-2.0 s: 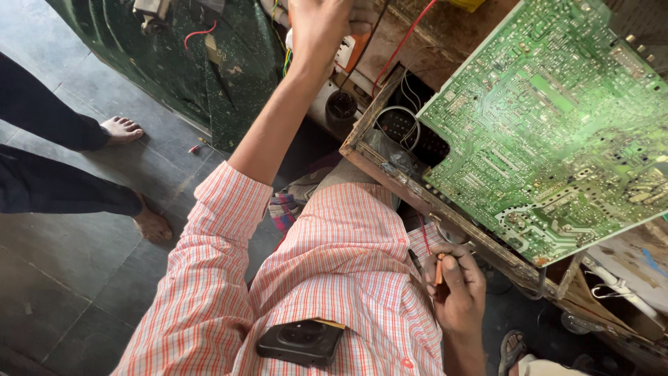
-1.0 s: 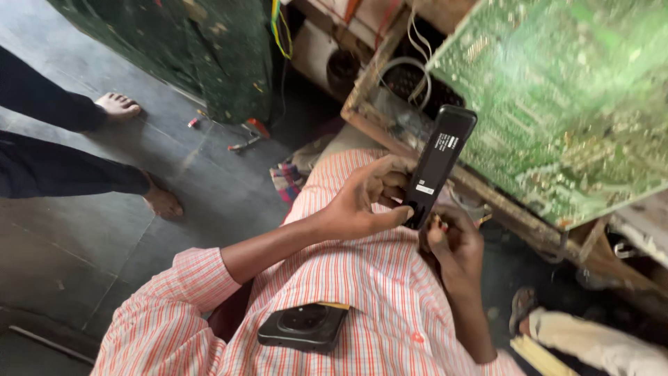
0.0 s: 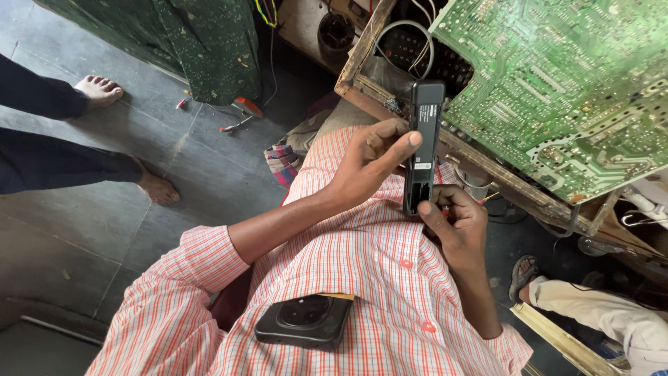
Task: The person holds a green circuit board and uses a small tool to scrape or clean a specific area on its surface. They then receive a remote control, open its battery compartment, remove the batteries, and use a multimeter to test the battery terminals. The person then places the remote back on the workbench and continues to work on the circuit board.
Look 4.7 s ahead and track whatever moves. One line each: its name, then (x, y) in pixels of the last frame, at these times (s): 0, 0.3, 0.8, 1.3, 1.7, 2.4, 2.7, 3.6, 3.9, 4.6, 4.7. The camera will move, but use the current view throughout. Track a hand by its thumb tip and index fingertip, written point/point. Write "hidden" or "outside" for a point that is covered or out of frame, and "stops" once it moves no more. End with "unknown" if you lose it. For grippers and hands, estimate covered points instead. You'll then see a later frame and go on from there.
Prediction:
black remote control: (424, 146) (422, 146) (421, 152) (421, 143) (421, 143) (422, 145) (420, 150) (422, 151) (409, 139) (382, 108) (384, 109)
red battery: (446, 213) (445, 213) (445, 212) (444, 212) (451, 216) (442, 211) (446, 210) (467, 211) (460, 210) (442, 205) (444, 203)
copper and black battery: hidden hidden hidden (433, 203) (440, 205) (434, 204) (438, 203) (458, 205) (452, 198) (447, 196) (447, 196)
left hand: (412, 139)/(415, 151) (407, 132)/(412, 148) (411, 144)/(410, 143) (401, 130)/(409, 140) (410, 142)/(414, 138) (408, 145)/(429, 130) (416, 154)/(438, 123) (414, 150)/(427, 129) (410, 142)/(424, 107) (383, 111)/(385, 64) (385, 112)/(385, 63)
right hand: (424, 204)/(425, 196) (429, 199)/(422, 193) (431, 196)/(417, 192) (423, 207)/(422, 194) (432, 211)/(427, 196) (417, 215)/(423, 190) (412, 216)/(426, 190) (450, 213)/(448, 191) (449, 213)/(446, 181) (448, 205)/(455, 170) (451, 203)/(455, 170)

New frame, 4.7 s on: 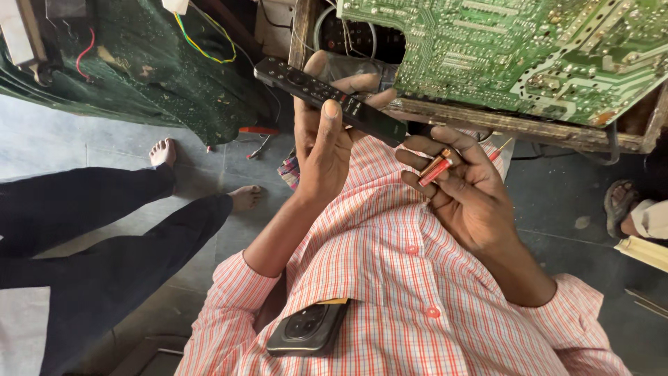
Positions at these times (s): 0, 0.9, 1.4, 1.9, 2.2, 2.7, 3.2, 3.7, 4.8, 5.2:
black remote control: (331, 101) (333, 105) (336, 107) (337, 111) (338, 102) (346, 95) (347, 95) (313, 91) (270, 86) (247, 107)
red battery: (434, 172) (440, 168) (443, 175) (445, 158) (477, 136) (472, 92) (414, 113) (404, 130) (375, 140) (350, 135)
copper and black battery: (435, 163) (461, 180) (458, 182) (454, 164) (486, 148) (480, 100) (424, 117) (411, 149) (391, 164) (377, 163)
left hand: (327, 106)/(317, 55) (329, 108)/(321, 57) (329, 111)/(325, 59) (339, 113)/(336, 89) (343, 104)/(331, 79) (340, 89)/(346, 74) (354, 91)/(344, 62) (275, 78)/(321, 47) (229, 72)/(272, 59) (220, 77)/(253, 49)
right hand: (443, 169)/(435, 133) (435, 182)/(448, 145) (438, 178)/(454, 155) (468, 163)/(450, 129) (496, 155)/(486, 105) (487, 113)/(485, 57) (428, 125)/(423, 79) (417, 127)/(408, 112) (391, 134)/(377, 131) (358, 164)/(359, 145)

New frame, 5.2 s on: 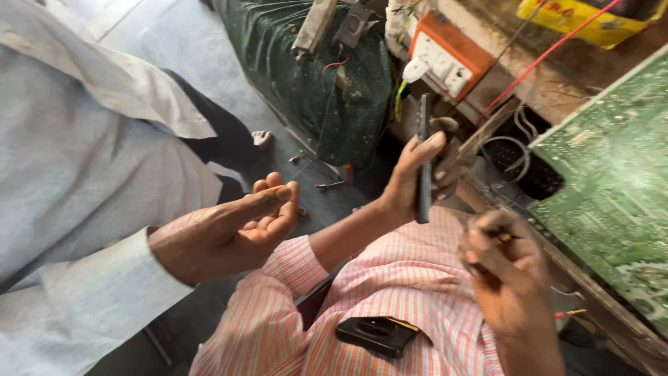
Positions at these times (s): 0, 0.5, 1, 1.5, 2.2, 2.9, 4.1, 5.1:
black remote control: (424, 159) (422, 155) (415, 147) (418, 152) (418, 156) (424, 155) (390, 126) (419, 158)
red battery: (479, 220) (472, 194) (434, 200) (429, 201) (429, 206) hidden (413, 171) hidden
copper and black battery: (481, 253) (477, 241) (471, 226) (471, 224) (470, 221) hidden (405, 174) hidden
left hand: (427, 133)/(455, 132) (418, 124)/(458, 117) (409, 119)/(440, 117) (412, 127)/(447, 129) (414, 132)/(445, 133) (424, 137)/(448, 146) (359, 97)/(404, 105) (385, 127)/(439, 135)
right hand: (476, 242)/(481, 231) (474, 195)/(471, 180) (435, 206)/(445, 202) (432, 220)/(444, 197) (457, 220)/(485, 208) (413, 209)/(423, 193) unknown

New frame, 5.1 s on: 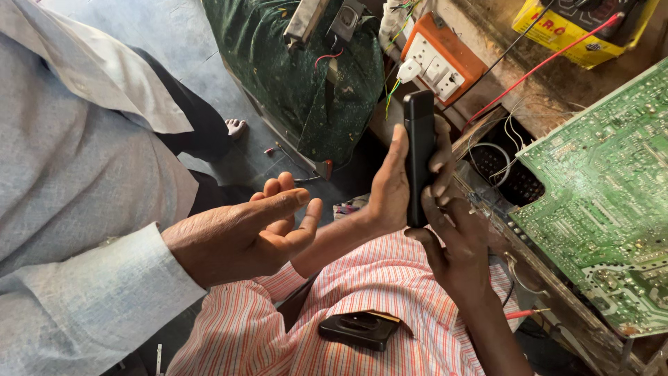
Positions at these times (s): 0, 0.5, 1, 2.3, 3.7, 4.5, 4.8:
black remote control: (420, 159) (425, 155) (383, 136) hidden hidden hidden hidden
black remote back cover: (421, 169) (406, 159) (390, 147) hidden hidden hidden hidden
red multimeter probe: (519, 314) (519, 314) (519, 314) (519, 314) outside (646, 375) outside
black multimeter probe: hidden hidden hidden (511, 323) (579, 266) (488, 224) (520, 218)
left hand: (390, 126)/(441, 138) (404, 113)/(421, 101) (321, 183)/(357, 180) (489, 317)/(505, 317) (606, 299)/(599, 287) (516, 246)/(510, 247) (545, 230)/(556, 221)
right hand: (403, 233)/(422, 189) (461, 226)/(429, 193) (382, 200)/(402, 166) (525, 357)/(533, 347) outside (625, 349)/(643, 348) outside

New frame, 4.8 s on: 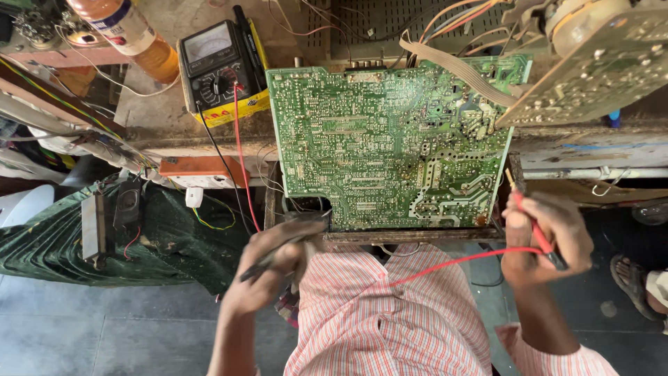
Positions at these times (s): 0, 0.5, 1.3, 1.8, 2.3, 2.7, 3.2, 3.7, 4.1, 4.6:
red multimeter probe: (535, 228) (530, 181) (507, 188) (505, 191) (500, 189) (488, 239) (617, 271) outside outside outside
black multimeter probe: (280, 256) (292, 215) (295, 217) (298, 217) (297, 217) (329, 271) (207, 309) (374, 223) (412, 194) (368, 204)
small round tin: hidden hidden hidden hidden hidden hidden hidden outside outside (622, 102)
left hand: (296, 251)/(318, 223) (310, 215)/(294, 179) (308, 209)/(293, 182) (312, 206)/(298, 180) (311, 205)/(300, 181) (351, 257)/(358, 237) (247, 294)/(254, 269) (387, 228)/(399, 197) (430, 169)/(442, 144) (390, 197)/(394, 177)
right hand: (516, 212)/(527, 201) (507, 168)/(522, 155) (485, 172)/(504, 156) (482, 173)/(501, 159) (477, 172)/(494, 158) (466, 221)/(472, 208) (597, 252)/(597, 245) unknown

